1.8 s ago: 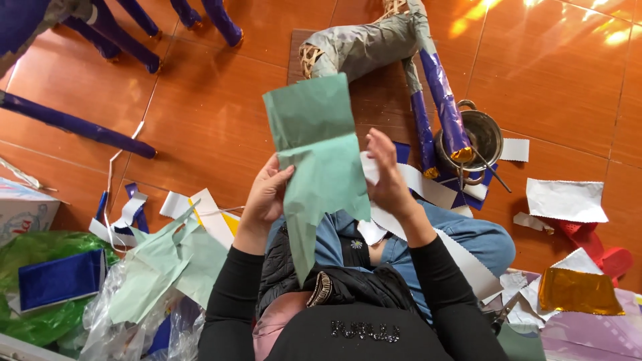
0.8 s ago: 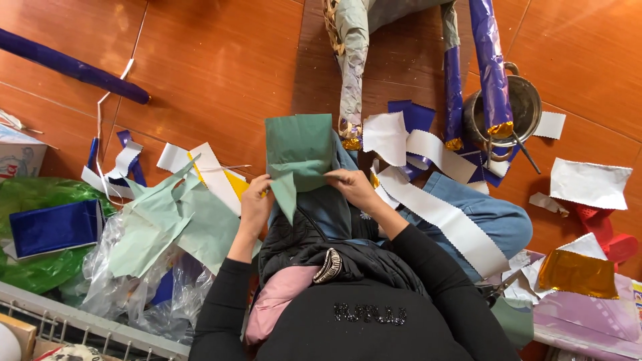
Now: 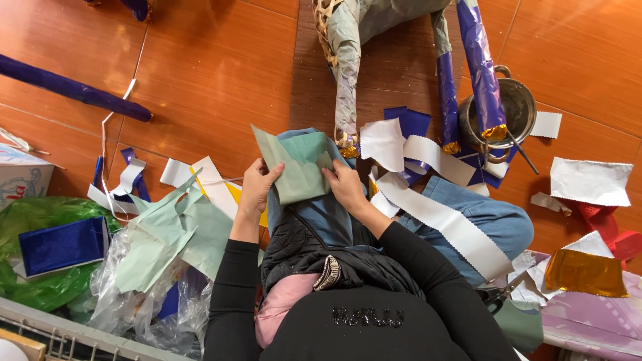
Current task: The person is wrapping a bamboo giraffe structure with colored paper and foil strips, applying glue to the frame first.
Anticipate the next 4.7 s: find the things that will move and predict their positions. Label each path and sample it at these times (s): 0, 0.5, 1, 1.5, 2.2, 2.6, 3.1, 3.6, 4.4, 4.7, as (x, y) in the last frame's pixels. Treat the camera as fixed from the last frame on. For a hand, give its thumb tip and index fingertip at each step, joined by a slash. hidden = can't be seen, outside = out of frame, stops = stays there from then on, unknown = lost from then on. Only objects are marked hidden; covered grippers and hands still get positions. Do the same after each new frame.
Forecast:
green paper sheet: (299, 165) (315, 164) (348, 145) (337, 129) (353, 140) (363, 157) (369, 155) (358, 149) (356, 149) (351, 151)
paper-wrapped bamboo giraffe: (386, 12) (386, 12) (386, 12) (402, 1) (393, 0) (383, 10) (384, 16) (386, 17) (383, 3) (382, 4)
left hand: (285, 164)/(277, 162) (303, 164)/(295, 156) (324, 138)/(334, 143) (318, 136)/(345, 136) (353, 127)/(351, 118) (362, 136)/(359, 120) (369, 142)/(364, 123) (364, 139)/(360, 125) (371, 130)/(366, 119) (366, 133)/(358, 126)
right hand: (325, 167)/(332, 178) (334, 165)/(336, 168) (367, 148)/(385, 117) (345, 145)/(357, 146) (360, 129)/(364, 131) (363, 129)/(363, 130) (362, 157)/(369, 159) (363, 150)/(372, 137) (368, 144)/(364, 139) (365, 140)/(362, 134)

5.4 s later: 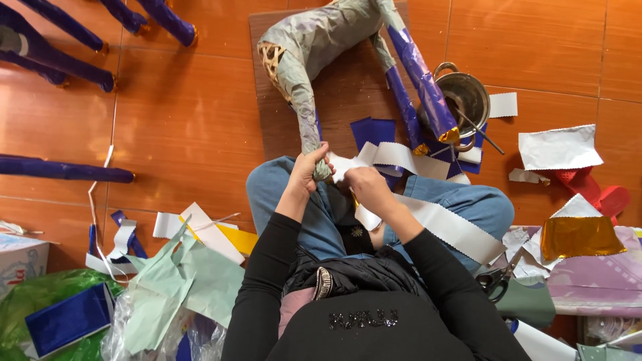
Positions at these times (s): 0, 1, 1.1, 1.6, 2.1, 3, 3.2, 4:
paper-wrapped bamboo giraffe: (321, 35) (326, 33) (327, 32) (329, 36) (326, 35) (333, 34) stops
white-backed gold foil piece: (346, 165) (312, 174) (316, 172) (322, 164) (331, 169) (345, 167) (344, 173) (337, 175)
left hand: (326, 144)/(324, 144) (327, 180)/(323, 167) (326, 178)/(321, 166) (317, 165)/(315, 160) (322, 149)/(313, 137) (331, 152)/(322, 141) (331, 155)/(324, 141) (328, 150)/(327, 147)
right hand: (350, 180)/(347, 181) (323, 163)/(316, 155) (322, 160)/(317, 148) (317, 152)/(320, 132) (321, 154)/(321, 131) (332, 159)/(342, 159) (332, 157)/(339, 151) (326, 156)/(323, 151)

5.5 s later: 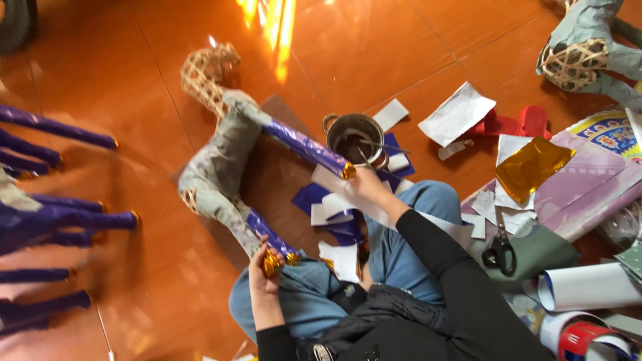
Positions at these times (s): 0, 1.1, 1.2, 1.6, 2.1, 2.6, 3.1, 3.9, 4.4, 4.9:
paper-wrapped bamboo giraffe: (226, 150) (215, 147) (209, 142) (208, 144) (205, 151) (205, 151) (210, 150) (208, 156) (215, 150) (217, 151)
white-backed gold foil piece: (271, 264) (275, 247) (275, 242) (278, 247) (280, 252) (280, 252) (277, 252) (282, 252) stops
long white-backed purple foil strip: (376, 206) (398, 169) (375, 173) (293, 237) (273, 249) (263, 234) (271, 222) (288, 228) (303, 222) (322, 222)
left hand: (262, 246)/(265, 237) (263, 230)/(266, 223) (259, 226)/(264, 218) (264, 234)/(267, 227) (247, 246)/(252, 250) (251, 248)/(256, 254) (257, 253)/(249, 240) (272, 239)/(267, 237) (252, 241)/(273, 233) (264, 252)/(247, 246)
right hand: (346, 178)/(347, 179) (332, 153)/(331, 152) (321, 173)/(307, 165) (263, 247)/(243, 247) (267, 248)/(250, 244) (286, 220)/(298, 225) (276, 221)/(293, 235) (283, 229)/(291, 243) (258, 245)/(260, 214) (262, 248)/(264, 242)

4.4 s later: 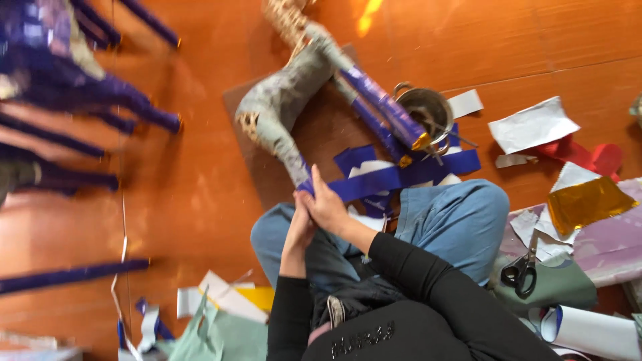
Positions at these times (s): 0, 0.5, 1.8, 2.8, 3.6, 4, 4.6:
paper-wrapped bamboo giraffe: (289, 90) (292, 91) (272, 95) (280, 96) (280, 97) (281, 98) (283, 103)
white-backed gold foil piece: (320, 210) (321, 212) (321, 217) hidden (328, 218) (328, 222) (314, 235)
long white-backed purple foil strip: (366, 183) (377, 188) (299, 165) (327, 155) (332, 152) (334, 168) (233, 161)
left hand: (293, 190)/(313, 189) (305, 202)/(289, 192) (315, 200)/(306, 193) (311, 198)/(308, 191) (315, 194)/(301, 190) (322, 211)/(277, 198) (272, 155)/(247, 146)
right hand: (302, 193)/(313, 166) (302, 199)/(304, 194) (314, 180)/(318, 196) (307, 190)/(315, 177) (286, 193)/(300, 183) (293, 187)/(296, 191) (293, 219)/(302, 179)

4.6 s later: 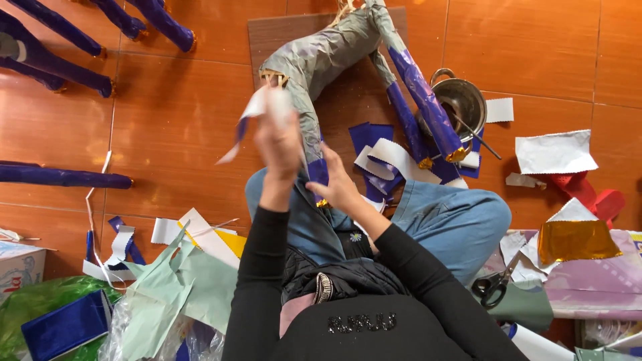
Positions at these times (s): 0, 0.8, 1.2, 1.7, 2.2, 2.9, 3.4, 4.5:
paper-wrapped bamboo giraffe: (321, 55) (318, 52) (322, 52) (328, 53) (315, 58) (317, 57) (321, 57) (305, 53)
white-backed gold foil piece: (322, 204) (332, 194) (334, 194) (333, 197) (325, 201) (331, 201) (330, 206) (322, 192)
long white-backed purple foil strip: (259, 108) (342, 139) (349, 145) (298, 159) (336, 109) (323, 135) (283, 133) (306, 137)
left hand: (300, 111)/(277, 95) (341, 162)/(313, 144) (346, 168)/(312, 138) (311, 162)/(267, 147) (344, 132)/(325, 97) (333, 153)/(302, 132) (289, 136)/(256, 122) (293, 93)/(292, 94)
right hand: (304, 183)/(322, 144) (339, 152)/(345, 168) (305, 149)/(309, 148) (312, 140)/(316, 133) (319, 146)/(325, 150) (310, 139)/(313, 139) (305, 119)/(301, 136) (405, 162)/(411, 154)

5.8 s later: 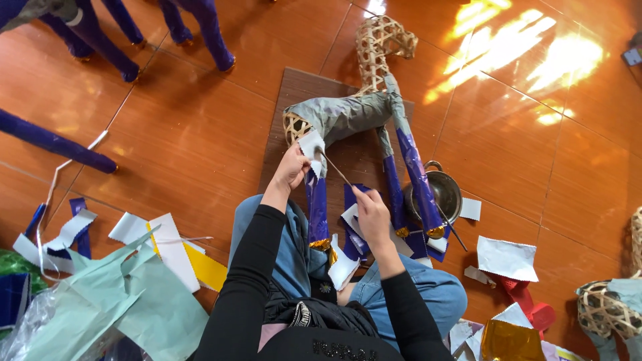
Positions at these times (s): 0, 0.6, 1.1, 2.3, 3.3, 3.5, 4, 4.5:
paper-wrapped bamboo giraffe: (341, 115) (341, 115) (341, 115) (350, 122) (340, 119) (341, 124) (344, 130) (339, 126)
white-backed gold foil piece: (319, 244) (319, 244) (319, 244) (323, 254) stops
long white-backed purple foil strip: (314, 155) (314, 154) (331, 157) (336, 171) (323, 178) (322, 183) (327, 184) (322, 178)
left hand: (310, 167)/(310, 137) (314, 162)/(308, 131) (312, 135)/(329, 136) (340, 180)/(327, 182) (334, 180)/(327, 184) (333, 179)/(327, 187) (332, 183)/(324, 191) (334, 181)/(323, 182)
right hand: (358, 198)/(351, 186) (382, 231)/(377, 225) (375, 208)/(371, 201) (352, 175)/(355, 171) (304, 167)/(315, 165) (314, 162)/(317, 164) (334, 160)/(327, 169) (337, 147)/(332, 155)

